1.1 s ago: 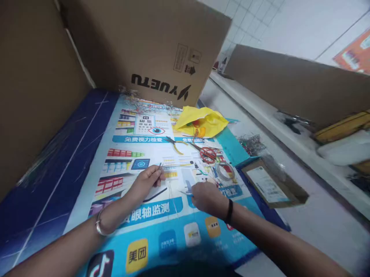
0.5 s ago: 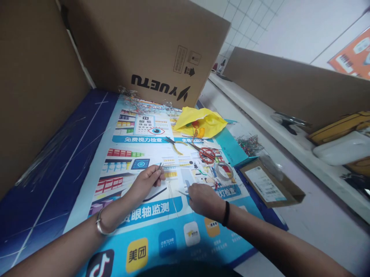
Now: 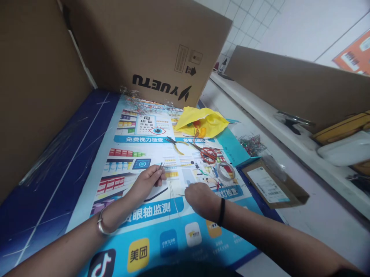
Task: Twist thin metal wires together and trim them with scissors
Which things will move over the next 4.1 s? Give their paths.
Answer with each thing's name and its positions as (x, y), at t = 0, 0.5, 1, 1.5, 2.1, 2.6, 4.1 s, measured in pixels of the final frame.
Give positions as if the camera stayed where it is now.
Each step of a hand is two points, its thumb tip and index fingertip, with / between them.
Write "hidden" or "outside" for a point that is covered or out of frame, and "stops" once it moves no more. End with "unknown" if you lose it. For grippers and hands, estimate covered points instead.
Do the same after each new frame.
thin silver wire with twisted loops: (162, 167) (161, 166) (171, 175) (170, 174) (162, 173) (165, 173) (166, 175)
thin gray metal rod: (185, 195) (187, 183) (188, 178) (187, 178) (169, 178) (171, 177) hidden
right hand: (192, 198)/(191, 200) (194, 186)/(190, 187) (182, 177)/(180, 178) (182, 178)/(180, 181) (164, 177)/(164, 183) (165, 177)/(167, 183) (191, 161)/(190, 163)

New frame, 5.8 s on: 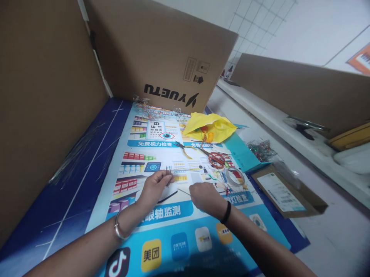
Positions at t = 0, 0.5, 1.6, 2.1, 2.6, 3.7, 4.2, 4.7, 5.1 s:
right hand: (193, 193)/(194, 195) (219, 197)/(219, 197) (177, 181)/(175, 180) (175, 181)/(175, 182) (175, 180)/(174, 180) (247, 188)/(241, 188) unknown

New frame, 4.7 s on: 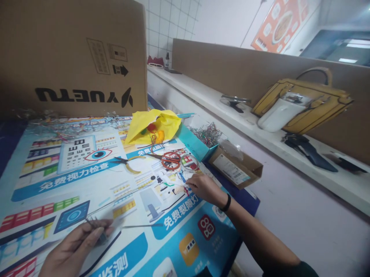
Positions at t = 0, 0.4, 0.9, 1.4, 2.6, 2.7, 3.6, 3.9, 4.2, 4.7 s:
thin silver wire with twisted loops: (97, 225) (97, 225) (98, 225) (98, 224) (99, 221) (99, 221) (93, 233) (102, 220) (109, 227) (100, 230)
left hand: (104, 228)/(103, 223) (106, 229)/(107, 224) (104, 229)/(106, 224) (104, 230)/(107, 224) (94, 225)/(104, 227) (94, 226)/(104, 229) (100, 231)/(108, 223) (96, 227)/(104, 219) (98, 230)/(111, 221) (103, 234)/(109, 240)

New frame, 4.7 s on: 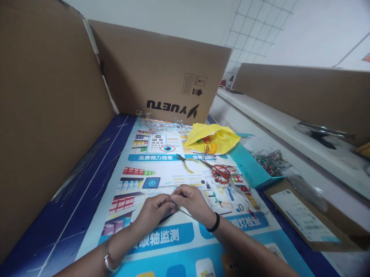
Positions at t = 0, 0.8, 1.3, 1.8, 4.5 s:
thin silver wire with twisted loops: (172, 199) (175, 199) (174, 197) (171, 193) (237, 161)
red-handled scissors: (216, 170) (216, 170) (213, 167) (230, 168) (251, 179)
left hand: (172, 203)/(174, 211) (173, 201)/(171, 209) (174, 202)/(172, 208) (171, 198)/(171, 197) (233, 167)/(233, 167)
right hand: (172, 197)/(173, 199) (203, 177)/(200, 178) (220, 171)/(215, 165) (227, 171)/(224, 163) (247, 175)/(243, 181)

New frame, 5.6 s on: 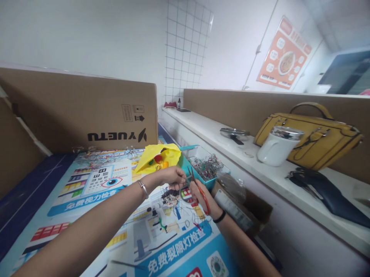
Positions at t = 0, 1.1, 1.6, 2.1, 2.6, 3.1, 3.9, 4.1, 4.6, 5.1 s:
thin silver wire with twisted loops: (186, 180) (191, 179) (185, 178) (79, 217) (50, 239) (54, 245) (54, 242) (63, 240) (101, 253) (105, 254)
red-handled scissors: hidden (202, 192) (201, 192) (168, 196) (155, 188) stops
thin gray metal rod: (127, 264) (127, 264) (127, 264) (127, 264) (127, 264) (127, 264) (125, 240) (128, 253) (122, 255) (125, 255)
left hand: (186, 184)/(184, 184) (191, 184)/(189, 185) (182, 183)/(180, 183) (79, 222)/(79, 225) (39, 247)/(52, 244) (43, 254)/(55, 250) (42, 251)/(55, 245) (56, 249)/(66, 245) (96, 258)/(98, 265) (98, 259)/(103, 262)

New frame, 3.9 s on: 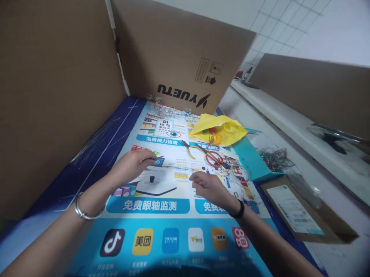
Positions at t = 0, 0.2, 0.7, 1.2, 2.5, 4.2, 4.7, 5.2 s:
thin silver wire with twisted loops: (159, 158) (167, 160) (179, 180) (182, 182) (258, 198) (188, 161) (176, 159) (172, 162)
thin gray metal rod: (192, 180) (194, 189) (186, 188) (188, 189) hidden hidden hidden hidden
left hand: (155, 160)/(158, 160) (165, 163)/(167, 164) (178, 181)/(178, 186) (179, 183)/(181, 186) (247, 216)/(249, 217) unknown
right hand: (196, 186)/(191, 183) (192, 188)/(189, 189) (185, 187)/(182, 190) (185, 187)/(183, 189) (272, 186)/(268, 189) (204, 159)/(202, 161) (184, 166)/(183, 168) (174, 172)/(172, 176)

